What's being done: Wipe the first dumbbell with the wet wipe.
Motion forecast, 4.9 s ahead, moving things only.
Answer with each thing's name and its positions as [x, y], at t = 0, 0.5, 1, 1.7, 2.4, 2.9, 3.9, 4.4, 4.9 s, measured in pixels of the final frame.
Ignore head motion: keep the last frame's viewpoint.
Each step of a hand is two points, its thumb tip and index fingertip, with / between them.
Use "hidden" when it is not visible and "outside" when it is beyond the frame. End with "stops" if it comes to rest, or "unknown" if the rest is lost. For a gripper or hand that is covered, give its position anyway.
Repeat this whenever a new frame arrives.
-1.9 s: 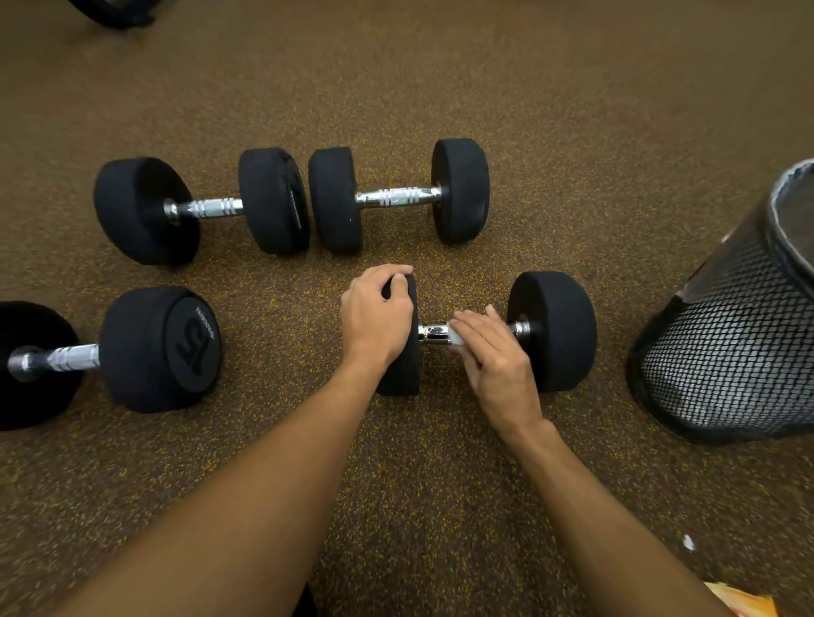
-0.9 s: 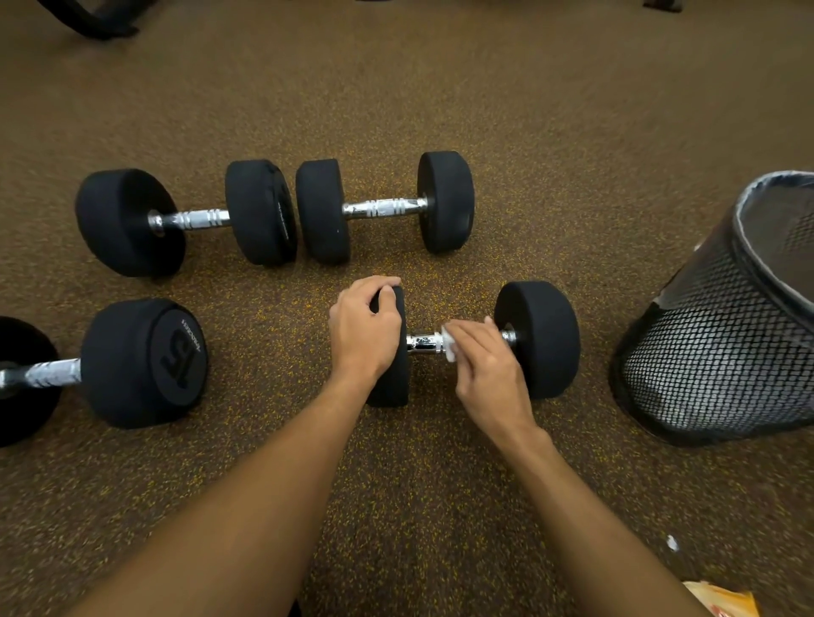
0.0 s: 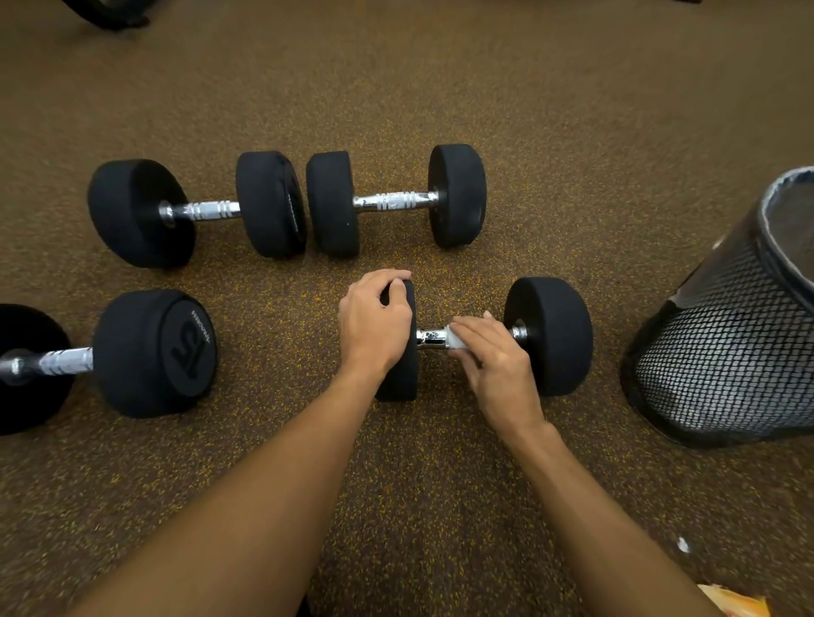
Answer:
white wet wipe: [455, 337] [450, 339] [466, 337] [475, 338] [494, 333] [497, 331] [488, 334] [488, 338] [497, 337]
left hand: [392, 279]/[409, 272] [393, 280]/[409, 272] [394, 281]/[410, 272] [462, 352]/[459, 297] [485, 319]/[493, 317] [489, 318]/[487, 332] [486, 322]/[487, 319] [483, 339]/[485, 332] [493, 338]/[494, 334]
right hand: [457, 349]/[458, 320] [460, 346]/[452, 322] [474, 347]/[463, 322] [495, 358]/[502, 288] [540, 281]/[538, 262] [545, 285]/[538, 279] stops

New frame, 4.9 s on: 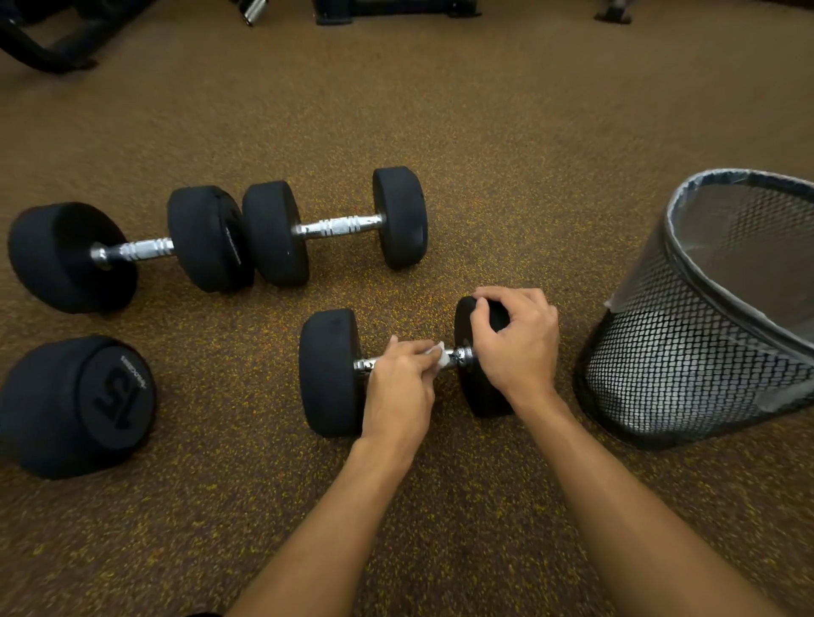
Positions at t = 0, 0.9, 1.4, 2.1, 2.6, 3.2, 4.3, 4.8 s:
left hand: [437, 357]/[439, 353] [429, 376]/[428, 349] [432, 380]/[427, 354] [431, 379]/[426, 352] [428, 365]/[429, 347] [434, 359]/[439, 346] [432, 340]/[441, 343] [426, 343]/[433, 346]

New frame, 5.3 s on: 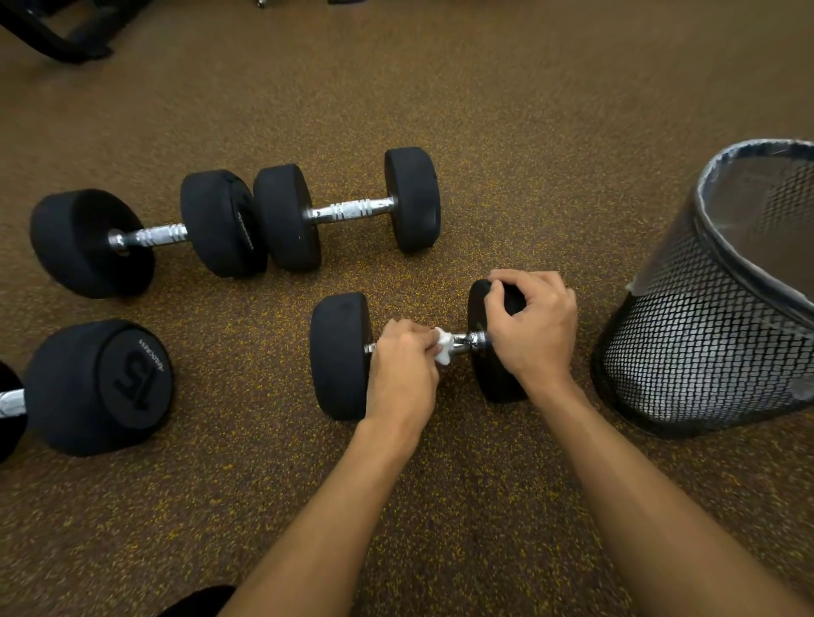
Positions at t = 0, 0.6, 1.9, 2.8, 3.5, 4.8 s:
white wet wipe: [443, 345] [444, 345] [470, 338] stops
left hand: [437, 341]/[437, 340] [442, 361]/[441, 335] [475, 332]/[476, 327] [452, 335]/[460, 332] [464, 337]/[475, 327] [468, 340]/[466, 333]

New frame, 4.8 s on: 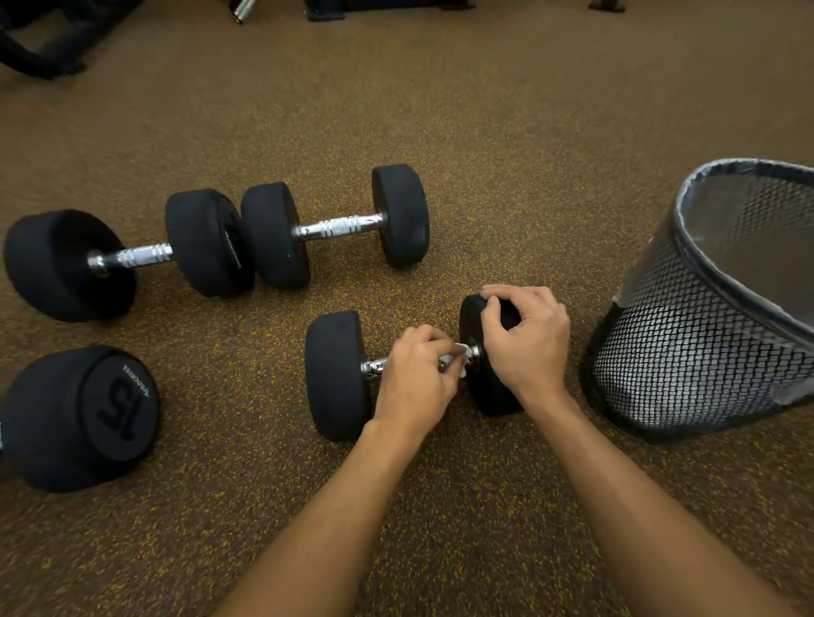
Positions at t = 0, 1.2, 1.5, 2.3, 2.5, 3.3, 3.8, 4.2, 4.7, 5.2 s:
left hand: [462, 355]/[460, 348] [464, 355]/[463, 346] [457, 356]/[456, 347] [459, 341]/[466, 336] [455, 340]/[461, 336] [462, 336]/[463, 343] [456, 336]/[466, 336] stops

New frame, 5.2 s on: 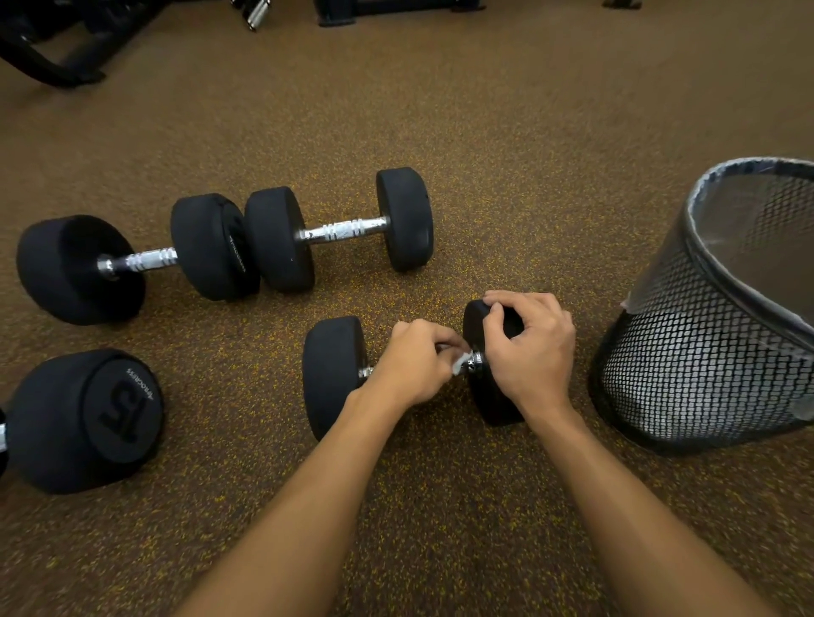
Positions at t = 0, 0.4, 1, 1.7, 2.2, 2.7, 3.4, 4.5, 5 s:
white wet wipe: [460, 363] [462, 360] [469, 364] [468, 360] [469, 364] [458, 363] [473, 371] [453, 365] [432, 347]
left hand: [455, 344]/[469, 348] [457, 345]/[469, 347] [468, 371]/[467, 358] [468, 369]/[466, 365] [469, 371]/[465, 360] [459, 371]/[457, 362] [470, 364]/[473, 352] [454, 376]/[459, 350] [438, 346]/[442, 339]

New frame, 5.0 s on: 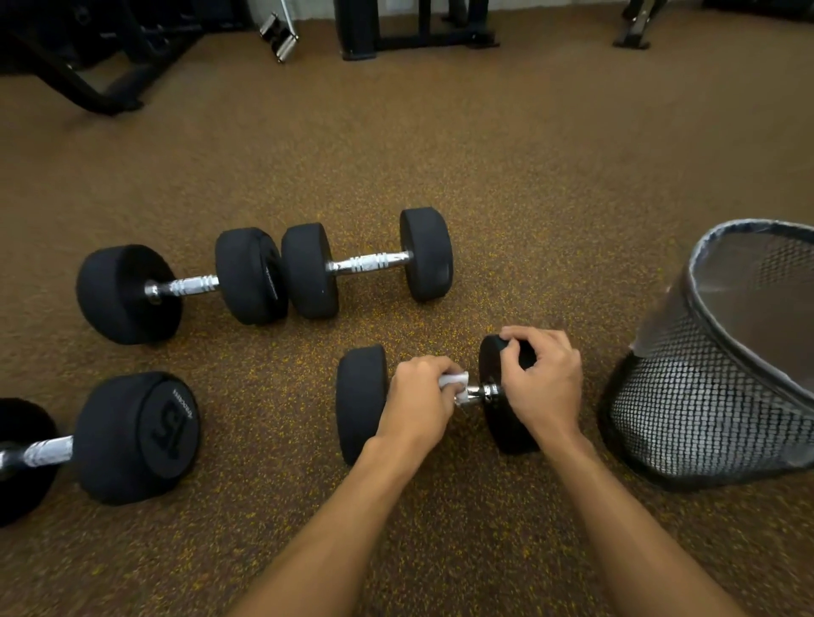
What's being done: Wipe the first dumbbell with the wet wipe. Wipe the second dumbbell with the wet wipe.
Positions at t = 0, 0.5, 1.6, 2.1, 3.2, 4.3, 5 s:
white wet wipe: [454, 380] [388, 259] [337, 212] [346, 245] [337, 263] stops
left hand: [460, 380]/[464, 374] [393, 267]/[389, 233] [317, 211]/[321, 196] [309, 225]/[309, 214] [305, 230]/[310, 221] stops
right hand: [514, 343]/[502, 334] [414, 245]/[406, 253] [342, 210]/[352, 183] [351, 241]/[349, 230] [335, 258]/[334, 251] [334, 253]/[336, 263] [335, 258]/[337, 257]

